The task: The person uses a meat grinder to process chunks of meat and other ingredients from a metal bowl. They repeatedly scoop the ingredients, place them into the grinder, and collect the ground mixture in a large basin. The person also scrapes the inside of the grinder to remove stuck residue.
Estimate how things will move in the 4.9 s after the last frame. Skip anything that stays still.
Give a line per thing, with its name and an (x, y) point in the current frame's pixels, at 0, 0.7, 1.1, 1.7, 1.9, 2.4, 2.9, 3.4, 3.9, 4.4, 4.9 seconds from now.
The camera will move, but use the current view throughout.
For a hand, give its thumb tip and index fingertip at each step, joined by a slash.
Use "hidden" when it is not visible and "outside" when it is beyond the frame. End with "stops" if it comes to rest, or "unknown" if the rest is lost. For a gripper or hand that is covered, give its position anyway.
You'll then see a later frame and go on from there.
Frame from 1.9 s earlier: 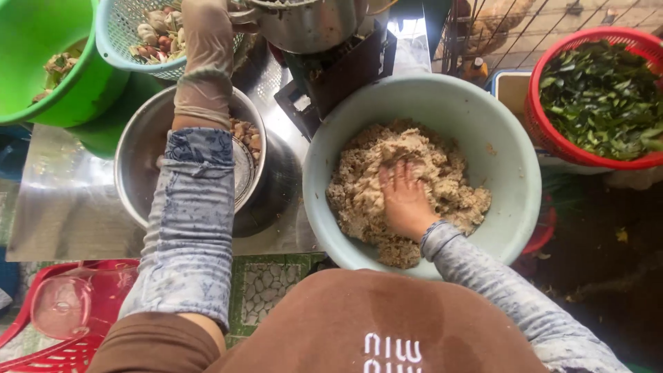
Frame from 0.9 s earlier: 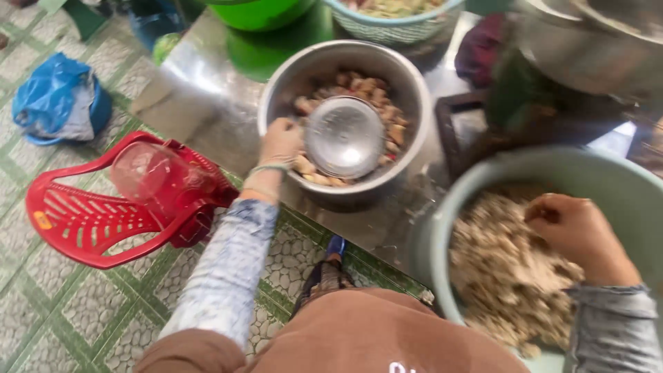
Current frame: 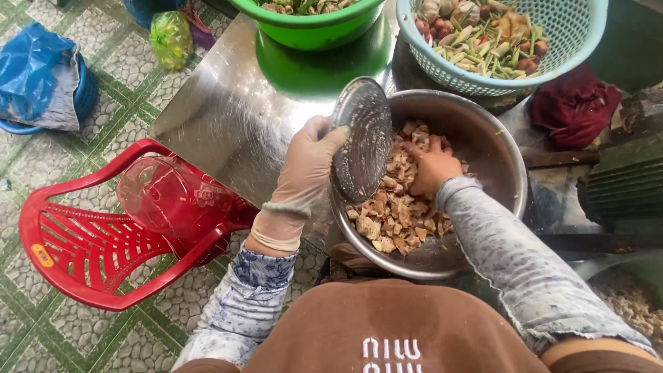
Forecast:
round metal lid: (362, 140) (395, 151) (415, 159) (429, 160) (439, 157) outside outside outside outside outside outside
handful of meat chunks with red chili: (423, 166) (498, 164) outside outside outside outside outside outside hidden hidden hidden
left hand: (347, 132)/(351, 133) (377, 137)/(380, 134) (377, 139)/(374, 138) (370, 135)/(368, 137) (376, 133)/(375, 132) outside outside outside outside outside outside
right hand: (414, 192)/(409, 147) (483, 171)/(481, 159) outside outside outside outside outside outside outside outside outside

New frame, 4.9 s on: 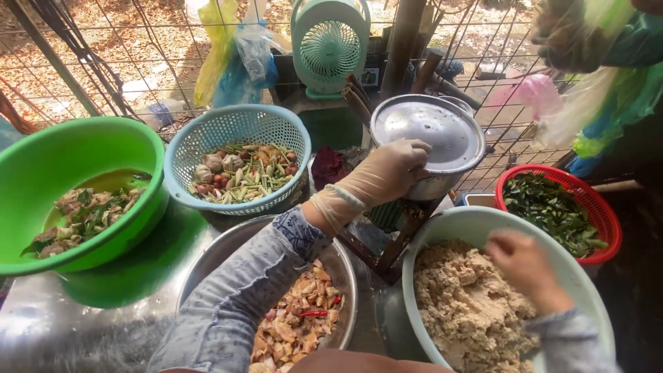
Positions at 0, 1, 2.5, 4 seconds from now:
round metal lid: (428, 134) (439, 135) hidden (407, 129)
steel mixing bowl: (269, 300) (269, 300) (280, 279) (264, 308)
left hand: (425, 171)/(423, 165) (348, 152)/(361, 150) (176, 315)/(185, 309) (222, 285)/(239, 276)
right hand: (485, 244)/(485, 236) (448, 163)/(423, 114) (344, 226)/(331, 213) (285, 252)/(261, 258)

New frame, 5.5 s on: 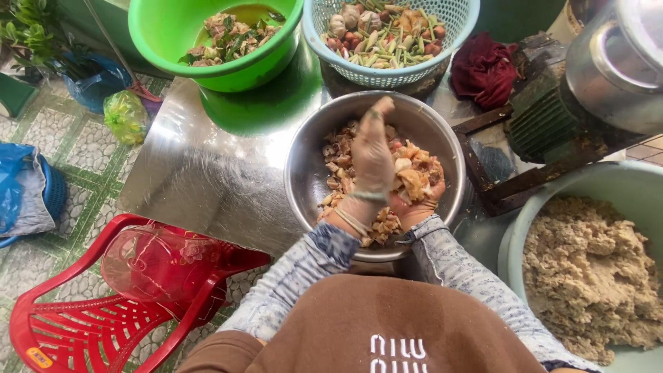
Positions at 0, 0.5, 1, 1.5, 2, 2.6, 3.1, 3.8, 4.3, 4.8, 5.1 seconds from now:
round metal lid: (644, 29) (644, 29) outside outside outside hidden hidden hidden (624, 31) stops
handful of meat chunks: (415, 174) (523, 213) outside outside hidden hidden hidden hidden hidden hidden hidden
handful of meat chunks: hidden hidden hidden hidden hidden hidden hidden (391, 145) (392, 154) (402, 157) (407, 158)
left hand: (376, 116)/(390, 103) outside outside outside outside (556, 83)/(563, 74) (355, 141)/(337, 133) (389, 137)/(382, 134) (361, 136)/(367, 133) (375, 145)/(378, 138) (381, 144)/(373, 133)
right hand: (444, 168)/(411, 144) (567, 203)/(526, 173) outside outside outside outside/(652, 180) (428, 149)/(431, 148) (398, 138)/(382, 139) (413, 131)/(389, 126) (426, 138)/(404, 134) (437, 142)/(414, 131)

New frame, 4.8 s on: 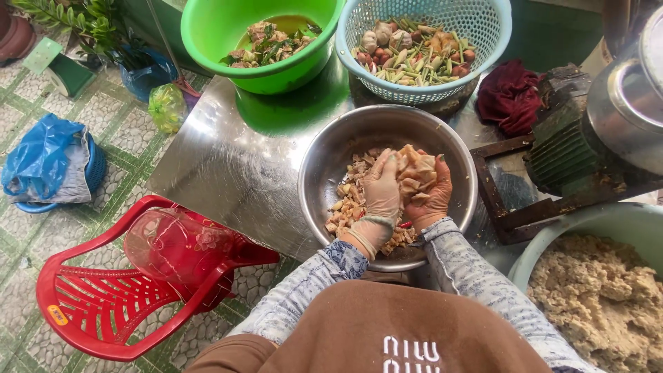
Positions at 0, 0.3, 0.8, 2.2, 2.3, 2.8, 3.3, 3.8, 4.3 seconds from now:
round metal lid: (654, 50) (654, 50) (654, 50) outside outside outside outside outside outside
handful of meat chunks: (415, 172) (421, 174) (430, 173) outside outside outside hidden hidden hidden
left hand: (390, 157)/(394, 150) (395, 156)/(389, 145) (365, 171)/(361, 159) outside outside outside outside outside outside
right hand: (443, 156)/(421, 149) (454, 161)/(431, 148) (469, 162)/(440, 146) outside outside outside outside outside outside

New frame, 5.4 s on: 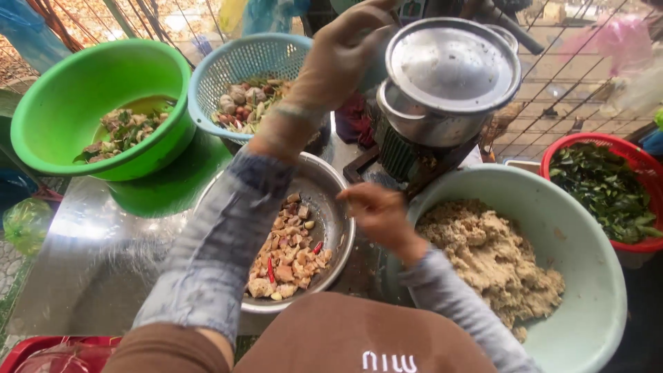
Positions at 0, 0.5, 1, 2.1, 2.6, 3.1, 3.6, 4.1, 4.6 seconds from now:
round metal lid: (453, 64) (453, 64) (453, 64) (446, 62) (445, 65) (456, 69) (460, 66) (456, 82) (471, 78)
left hand: (383, 38)/(388, 32) (257, 80)/(270, 82) (287, 77)/(300, 78) (461, 71)/(451, 39) (464, 71)/(452, 40) (464, 57)/(453, 63) (455, 53)/(455, 42) (387, 23)/(391, 15) (369, 82)/(375, 98)
right hand: (363, 193)/(357, 186) (472, 113)/(474, 100) (513, 211)/(506, 203) (457, 131)/(462, 99) (443, 111)/(450, 103) (496, 232)/(501, 228) (540, 70)/(529, 59) (456, 107)/(455, 74) (475, 105)/(468, 66)

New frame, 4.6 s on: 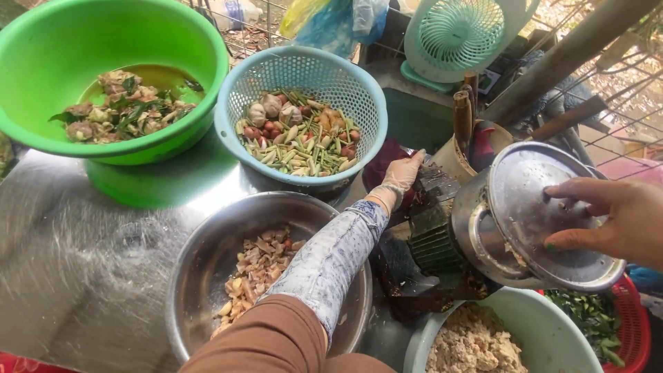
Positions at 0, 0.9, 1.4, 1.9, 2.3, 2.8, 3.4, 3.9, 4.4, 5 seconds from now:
round metal lid: (556, 214) (551, 199) (556, 158) (419, 241) (351, 281) (351, 267) stops
steel mixing bowl: (269, 287) (269, 287) (276, 295) (287, 281) (287, 276) (292, 264) stops
metal grinder pot: (521, 226) (521, 226) (521, 226) (521, 226) (521, 226) (521, 226) (558, 199) (602, 222) outside outside
large pale blue basin: (506, 344) (506, 344) (506, 344) (506, 344) (506, 344) (506, 344) (474, 337) (478, 343) (468, 333) outside
left hand: (425, 153)/(423, 167) (347, 171)/(357, 177) (194, 249)/(212, 248) (160, 265)/(178, 260) (150, 280)/(170, 274) (346, 216)/(363, 221) (490, 157)/(478, 171) (526, 191)/(510, 185) (612, 341)/(603, 326) (596, 366)/(583, 348)
right hand: (551, 243)/(551, 196) (541, 267)/(548, 238) (604, 204)/(608, 200) unknown

